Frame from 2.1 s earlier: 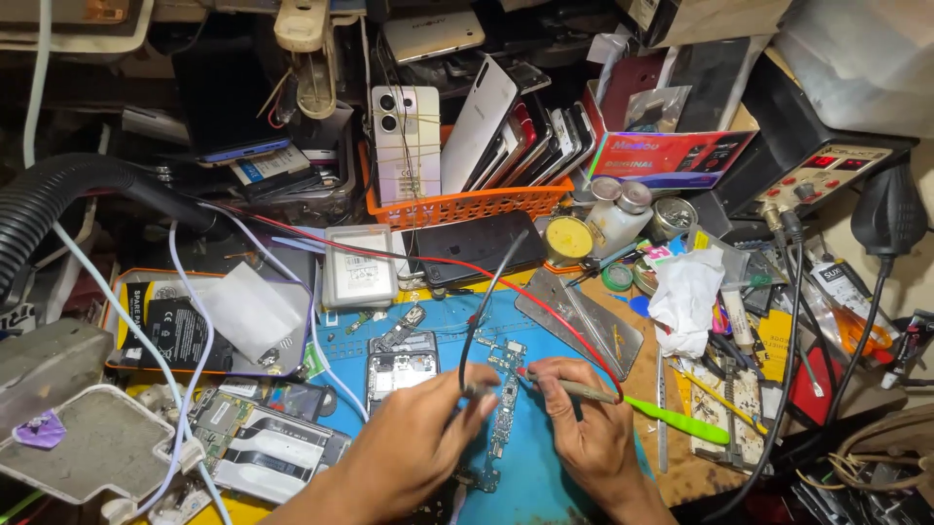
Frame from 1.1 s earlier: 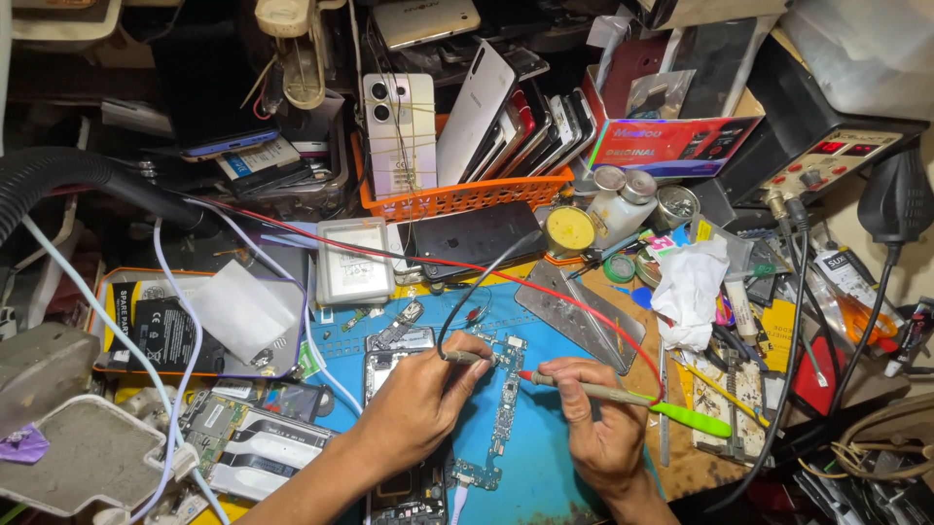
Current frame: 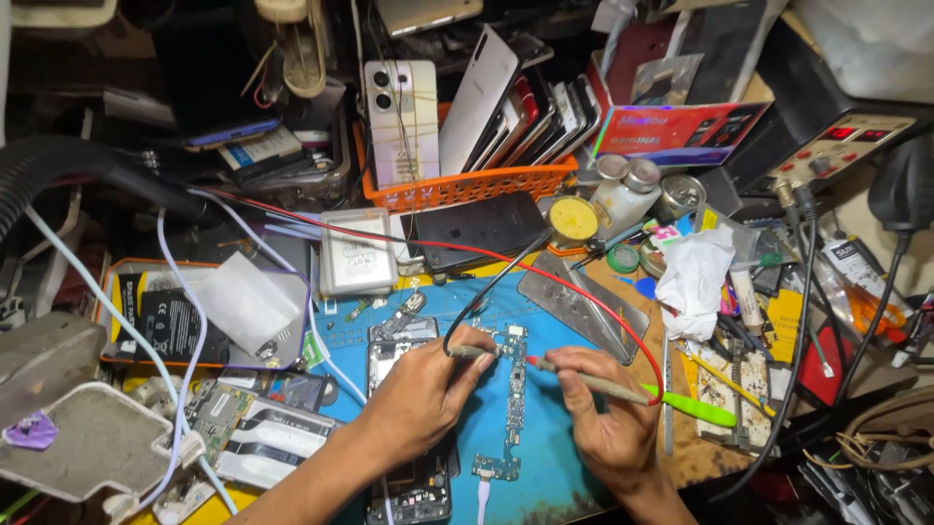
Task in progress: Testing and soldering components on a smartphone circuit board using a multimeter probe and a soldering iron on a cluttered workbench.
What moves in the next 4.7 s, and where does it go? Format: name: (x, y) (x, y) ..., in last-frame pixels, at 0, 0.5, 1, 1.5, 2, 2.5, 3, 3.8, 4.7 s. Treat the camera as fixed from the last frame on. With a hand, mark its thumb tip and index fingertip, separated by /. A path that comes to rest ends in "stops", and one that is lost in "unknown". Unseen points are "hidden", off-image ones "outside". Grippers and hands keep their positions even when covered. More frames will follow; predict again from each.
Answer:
multimeter probe with black lead: (468, 350) (466, 347) (487, 331) (479, 338) stops
left hand: (488, 361)/(489, 356) (490, 357)/(496, 352) (504, 346)/(504, 338) (500, 353)/(502, 348) stops

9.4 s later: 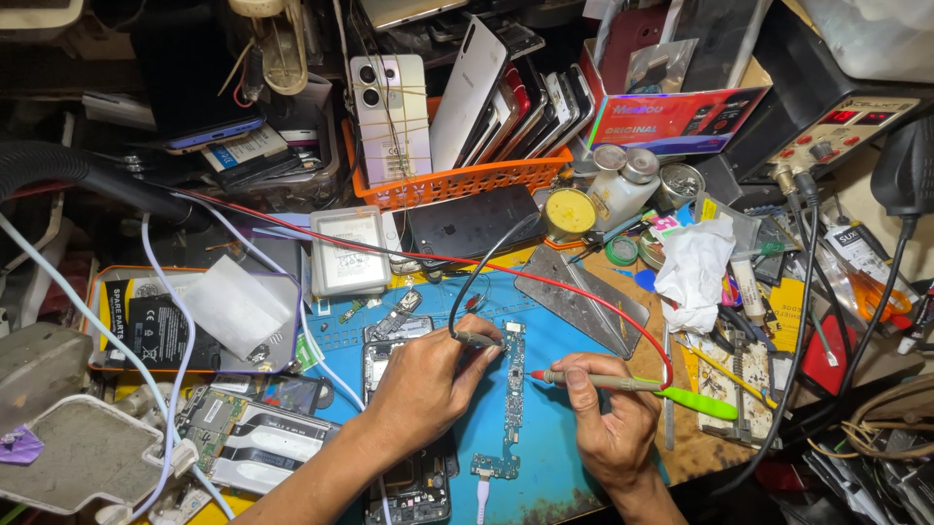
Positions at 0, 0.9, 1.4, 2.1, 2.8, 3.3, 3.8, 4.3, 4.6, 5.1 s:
right hand: (578, 369)/(564, 368) (567, 373)/(557, 372) (565, 373)/(556, 371) (568, 375)/(558, 371) (563, 373)/(550, 372) (573, 360)/(552, 365) (561, 376)/(570, 372) stops

